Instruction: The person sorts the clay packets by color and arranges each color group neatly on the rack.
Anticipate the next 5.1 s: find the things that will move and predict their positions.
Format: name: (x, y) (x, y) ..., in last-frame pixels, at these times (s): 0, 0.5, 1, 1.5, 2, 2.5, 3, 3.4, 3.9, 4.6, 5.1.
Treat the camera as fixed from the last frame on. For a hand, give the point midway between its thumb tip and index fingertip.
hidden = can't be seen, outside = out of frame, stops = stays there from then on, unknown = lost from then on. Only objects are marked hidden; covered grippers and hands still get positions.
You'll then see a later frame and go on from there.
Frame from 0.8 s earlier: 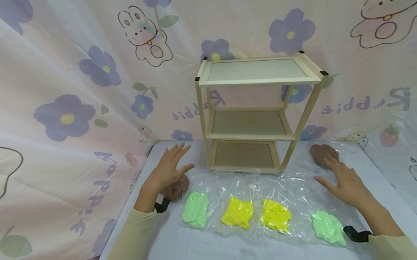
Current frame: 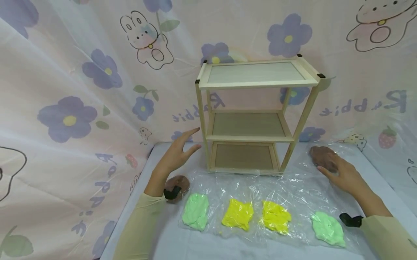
brown clay packet: (323, 157) (323, 157) (325, 156) (323, 156) (325, 157) (335, 151) (343, 142) (346, 133) (359, 117) (345, 96) (303, 82)
left hand: (202, 137) (207, 131) stops
right hand: (328, 160) (333, 159) (336, 166) (334, 166) (336, 167) (343, 161) (353, 153) (353, 143) (365, 128) (349, 110) (313, 95)

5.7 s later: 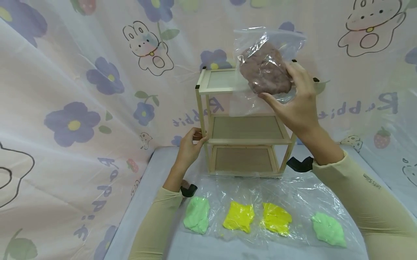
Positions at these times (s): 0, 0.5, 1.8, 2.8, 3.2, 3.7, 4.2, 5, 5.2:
brown clay packet: (265, 69) (249, 63) (231, 77) stops
left hand: (208, 136) (208, 135) (208, 136) (208, 136) (208, 138) (203, 145) (191, 158) (170, 181) (167, 185)
right hand: (273, 78) (254, 69) (237, 75) (250, 67) (271, 81) (305, 100) (310, 118) (300, 132) (297, 133)

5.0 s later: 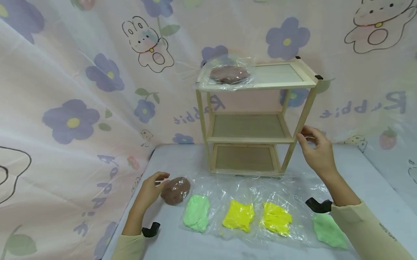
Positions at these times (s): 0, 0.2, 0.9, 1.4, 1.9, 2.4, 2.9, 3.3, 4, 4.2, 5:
brown clay packet: (176, 191) (176, 191) (175, 190) (175, 189) (175, 189) (176, 188) (176, 186) (177, 187) (176, 189) (175, 185) (171, 160)
left hand: (170, 179) (167, 183) (169, 192) (168, 193) (168, 194) (169, 192) (167, 184) (167, 182) (165, 183) (164, 180) (155, 162)

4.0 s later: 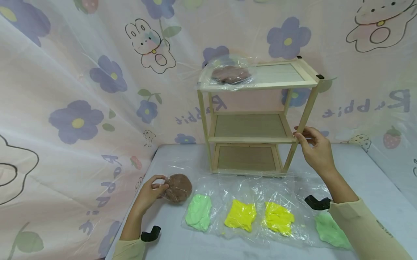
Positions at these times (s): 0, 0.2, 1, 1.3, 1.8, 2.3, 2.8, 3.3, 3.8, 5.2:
brown clay packet: (178, 188) (177, 184) (173, 159) (174, 150) (174, 135) (177, 117) (197, 96) (230, 88) (258, 70) (276, 63)
left hand: (168, 183) (166, 179) (158, 161) (157, 154) (156, 142) (157, 126) (174, 103) (208, 91) (238, 68) (272, 50)

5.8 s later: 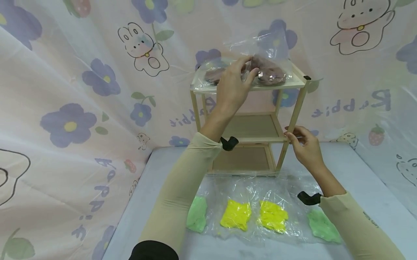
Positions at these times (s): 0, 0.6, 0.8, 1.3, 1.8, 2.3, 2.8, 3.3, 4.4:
left hand: (259, 61) (262, 68) (261, 69) (260, 71) (257, 77) (248, 105) (237, 145) (230, 173) (228, 219)

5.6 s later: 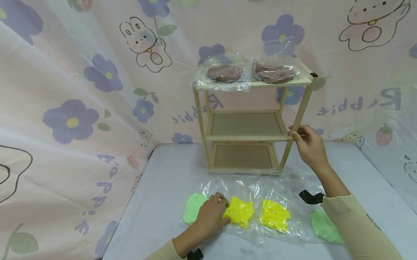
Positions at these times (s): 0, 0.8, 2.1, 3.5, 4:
yellow clay packet: (238, 212) (240, 206) (233, 182) (231, 128) (229, 127)
left hand: (231, 215) (234, 205) (223, 184) (223, 131) (223, 128)

